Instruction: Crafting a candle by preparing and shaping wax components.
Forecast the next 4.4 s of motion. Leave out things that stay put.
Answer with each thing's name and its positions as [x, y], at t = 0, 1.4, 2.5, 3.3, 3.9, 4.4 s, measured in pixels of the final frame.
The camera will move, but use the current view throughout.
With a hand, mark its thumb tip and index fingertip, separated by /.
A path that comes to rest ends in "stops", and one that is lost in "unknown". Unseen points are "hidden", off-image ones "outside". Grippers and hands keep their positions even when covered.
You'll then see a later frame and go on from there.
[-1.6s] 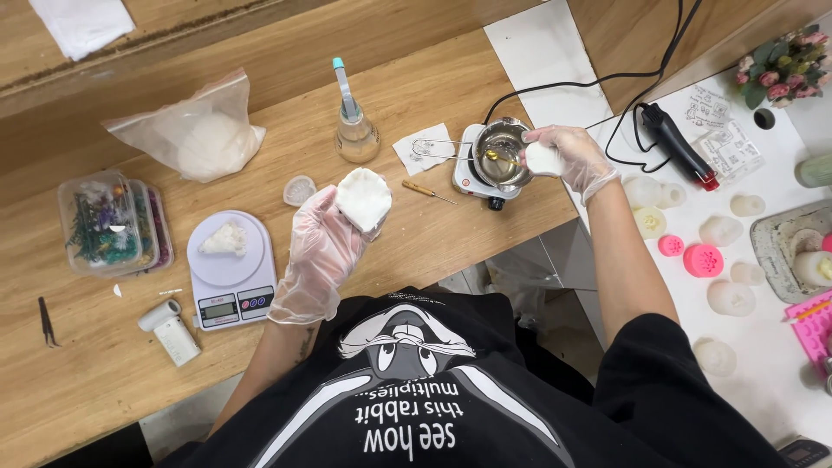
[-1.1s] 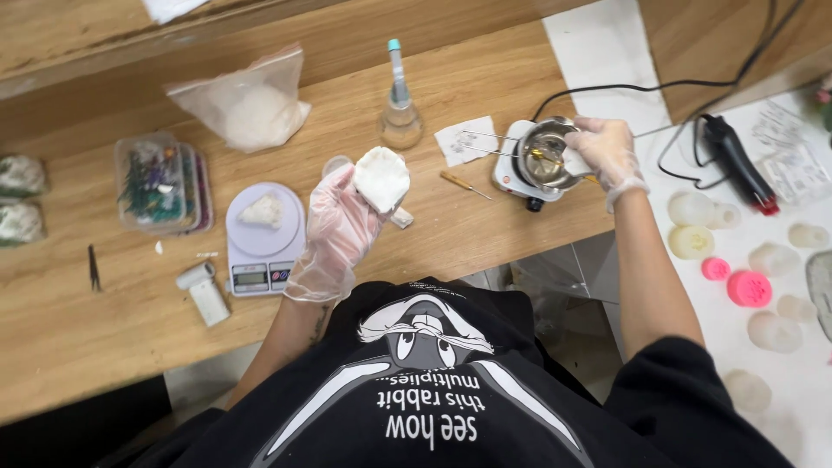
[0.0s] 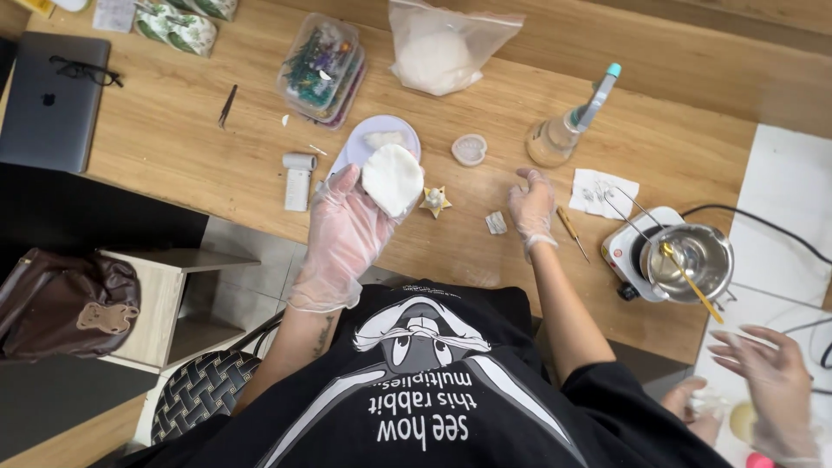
white petal mold with wax: [393, 179] [455, 154] [445, 157] [441, 154] [461, 172] [447, 193]
wooden-handled needle tool: [572, 231] [572, 231] [572, 231] [576, 239] [630, 202] [608, 232]
left hand: [348, 162]/[384, 143] [407, 141]/[461, 132] [402, 135]/[451, 131] [396, 131]/[440, 135] [409, 141]/[470, 151] [357, 140]/[472, 173]
right hand: [517, 184]/[523, 170] [469, 194]/[464, 202] [742, 285]/[741, 274] [585, 243]/[594, 242] [641, 195]/[628, 210] [645, 252]/[613, 230]

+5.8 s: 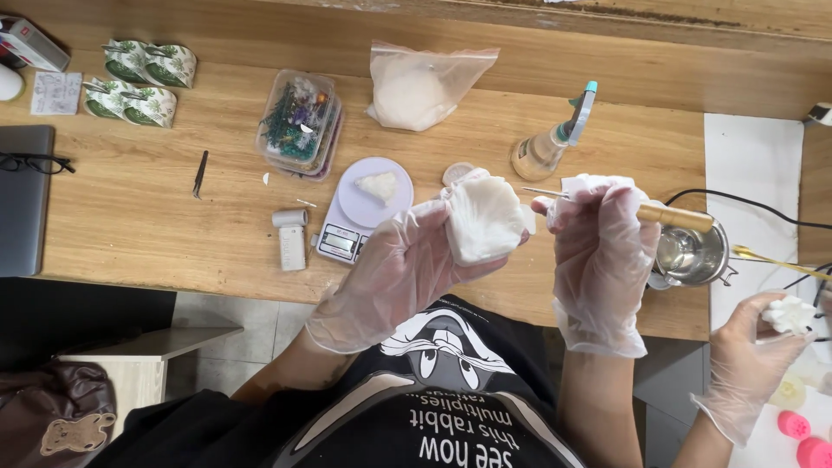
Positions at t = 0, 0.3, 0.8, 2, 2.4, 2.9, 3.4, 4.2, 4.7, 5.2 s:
white petal mold with wax: [485, 220] [466, 224] [468, 237] [493, 217] [501, 193] [477, 179] stops
wooden-handled needle tool: [621, 208] [608, 194] [653, 192] [592, 154] [603, 263] [545, 271] [546, 265] [551, 263] [564, 253] [563, 255]
left hand: [442, 196]/[498, 195] [417, 175]/[494, 185] [396, 185]/[500, 197] [469, 170]/[526, 187] [474, 185]/[499, 153] [434, 155]/[474, 135] [436, 153]/[475, 132] [440, 155]/[478, 136] stops
right hand: [625, 194]/[600, 195] [598, 194]/[584, 191] [649, 203]/[637, 200] [570, 144]/[543, 162] [553, 214]/[562, 219] [512, 237]/[523, 242] [510, 231]/[519, 239] [517, 231]/[526, 238] [538, 221]/[547, 226] [537, 223]/[547, 226]

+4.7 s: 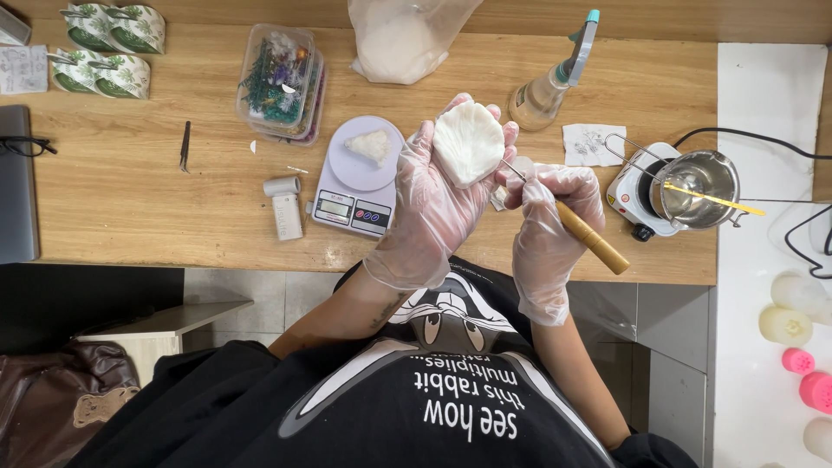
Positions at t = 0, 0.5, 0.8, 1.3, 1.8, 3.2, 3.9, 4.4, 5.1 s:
left hand: [425, 121]/[466, 98] [426, 122]/[467, 98] [427, 123]/[467, 98] [427, 123]/[466, 101] [428, 122]/[466, 100] [426, 120]/[468, 97] [434, 120]/[473, 100] [433, 117]/[478, 105] [432, 111]/[485, 104]

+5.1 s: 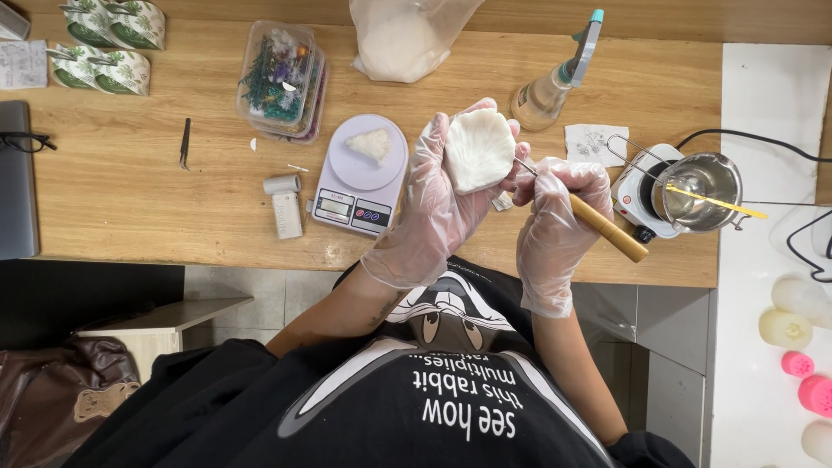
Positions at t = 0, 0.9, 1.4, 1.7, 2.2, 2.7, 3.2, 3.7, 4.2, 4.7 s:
white petal mold with wax: [480, 151] [484, 157] [485, 161] [485, 161] [488, 166] [491, 169] [493, 174] [494, 176] [496, 178] [499, 183]
wooden-handled needle tool: [578, 208] [587, 198] [592, 196] [593, 193] [596, 186] [596, 183] [606, 173] [608, 176] [608, 179] [622, 178]
left hand: [435, 110]/[488, 103] [439, 113]/[500, 111] [440, 114]/[505, 120] [442, 113]/[507, 121] [450, 115]/[512, 131] [457, 118]/[513, 135] [459, 122]/[519, 139] [463, 122]/[526, 143] [467, 124]/[530, 144] [470, 130]/[535, 151]
right hand: [547, 171]/[557, 181] [553, 164]/[562, 174] [554, 160]/[566, 169] [554, 160]/[565, 168] [555, 153]/[565, 162] [554, 153]/[567, 158] [560, 154]/[569, 155] [569, 157]/[571, 159] [560, 157]/[566, 162] [576, 157]/[581, 167]

